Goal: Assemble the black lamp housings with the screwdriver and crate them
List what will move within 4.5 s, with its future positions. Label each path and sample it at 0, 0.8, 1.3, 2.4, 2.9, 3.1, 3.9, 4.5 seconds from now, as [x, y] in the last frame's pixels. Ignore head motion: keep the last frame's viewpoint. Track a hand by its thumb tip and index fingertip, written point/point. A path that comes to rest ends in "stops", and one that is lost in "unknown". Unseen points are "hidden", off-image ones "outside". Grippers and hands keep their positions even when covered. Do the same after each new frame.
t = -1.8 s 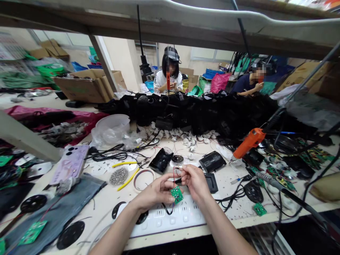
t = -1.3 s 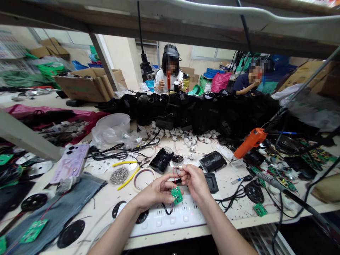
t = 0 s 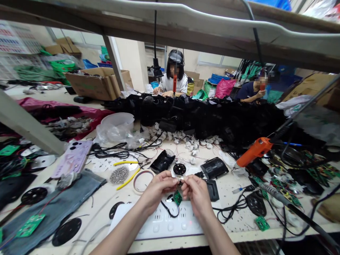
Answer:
round black LED module on metal plate: [180, 170] [183, 174] [210, 182] [213, 187] stops
soldering iron with grey grip: [286, 202] [286, 202] [286, 202] [286, 202] [313, 212] [302, 218] [254, 247] [255, 245]
black power cord with plug: [170, 210] [171, 211] [171, 190] [177, 183] stops
left hand: [180, 180]/[174, 178] [185, 186]/[175, 183] [195, 186]/[196, 184] [209, 196]/[207, 188] stops
right hand: [184, 176]/[184, 183] [189, 179]/[188, 187] [215, 188]/[213, 194] [280, 203]/[299, 201] [295, 199]/[292, 197] unknown

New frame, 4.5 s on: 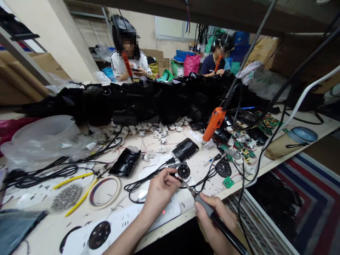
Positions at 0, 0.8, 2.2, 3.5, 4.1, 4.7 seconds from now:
soldering iron with grey grip: [214, 216] [225, 217] [211, 213] [226, 224] [233, 215] [222, 221]
left hand: [180, 183]/[178, 174] [181, 183]/[178, 174] [181, 183]/[178, 174] [176, 186]/[174, 171] [192, 199]/[193, 200] [212, 221]/[221, 219]
right hand: [199, 205]/[200, 198] [214, 210]/[211, 203] [201, 204]/[197, 200] [211, 212]/[209, 206] [215, 197]/[218, 196] [210, 204]/[207, 200]

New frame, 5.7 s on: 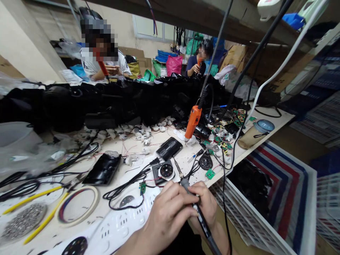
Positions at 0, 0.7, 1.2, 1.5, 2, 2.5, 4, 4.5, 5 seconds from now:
soldering iron with grey grip: [197, 208] [194, 196] [198, 193] [200, 191] [178, 195] [196, 174] [233, 188] [231, 186] [223, 197]
small silver motor with thin wires: hidden [120, 163] [132, 162] [130, 164] hidden hidden [170, 204] [168, 204] [166, 204]
left hand: [195, 208]/[199, 202] [188, 198]/[189, 187] [136, 161]/[132, 160] [134, 157]/[133, 157] [156, 192]/[152, 196] [168, 201]/[168, 202] [173, 193]/[169, 191] [161, 189]/[160, 192] [157, 183]/[159, 187]
right hand: [191, 197]/[188, 193] [189, 192]/[191, 189] [188, 186]/[194, 185] [189, 186]/[191, 178] [167, 189]/[162, 182] [204, 168]/[193, 169] [218, 171]/[216, 170] [217, 172]/[216, 171] [209, 187]/[208, 183]

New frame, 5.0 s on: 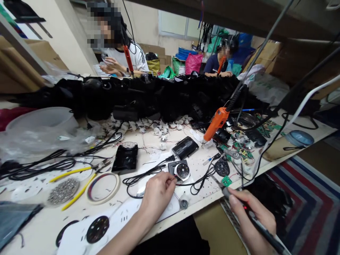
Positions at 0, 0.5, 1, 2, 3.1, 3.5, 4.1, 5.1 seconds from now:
soldering iron with grey grip: [247, 211] [215, 220] [212, 216] [209, 214] [216, 220] [215, 222] [213, 219] [208, 214]
right hand: [230, 197]/[228, 191] [205, 211]/[199, 206] [203, 207]/[196, 200] [199, 203]/[193, 197] [205, 210]/[199, 204] [206, 212]/[199, 205] [203, 212]/[197, 203] [198, 204]/[192, 197]

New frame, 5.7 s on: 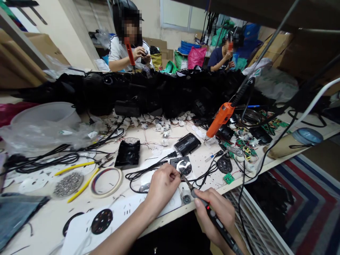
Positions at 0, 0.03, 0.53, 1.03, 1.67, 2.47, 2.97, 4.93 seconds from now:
soldering iron with grey grip: [210, 211] [210, 211] [210, 212] [211, 215] [302, 201] [267, 179] stops
left hand: [174, 177]/[179, 179] [174, 177]/[179, 179] [175, 177]/[179, 180] [174, 177]/[179, 179] [175, 177]/[178, 180] [177, 172]/[179, 175] [142, 169]/[141, 172] [174, 196]/[172, 208]
right hand: [200, 201]/[194, 193] [199, 201]/[194, 193] [199, 201]/[193, 194] [201, 204]/[195, 197] [274, 176]/[272, 172] [212, 187]/[212, 184] [188, 204]/[184, 190] [195, 187]/[190, 190]

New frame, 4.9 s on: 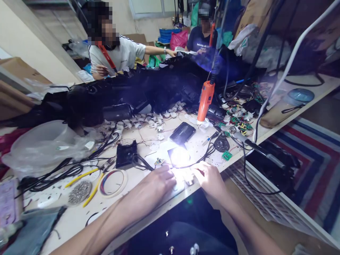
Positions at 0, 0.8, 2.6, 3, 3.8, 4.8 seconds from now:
black power cord with plug: [143, 164] [140, 164] [144, 157] [145, 156] [146, 179] [159, 178]
left hand: [173, 181]/[173, 192] [171, 180]/[174, 190] [172, 181]/[174, 186] [173, 180]/[171, 186] [168, 184]/[167, 181] [173, 166]/[174, 148]
right hand: [195, 170]/[191, 174] [183, 177]/[191, 179] [187, 170]/[189, 176] [180, 196]/[175, 194] [180, 193]/[175, 194] [203, 129]/[210, 119]

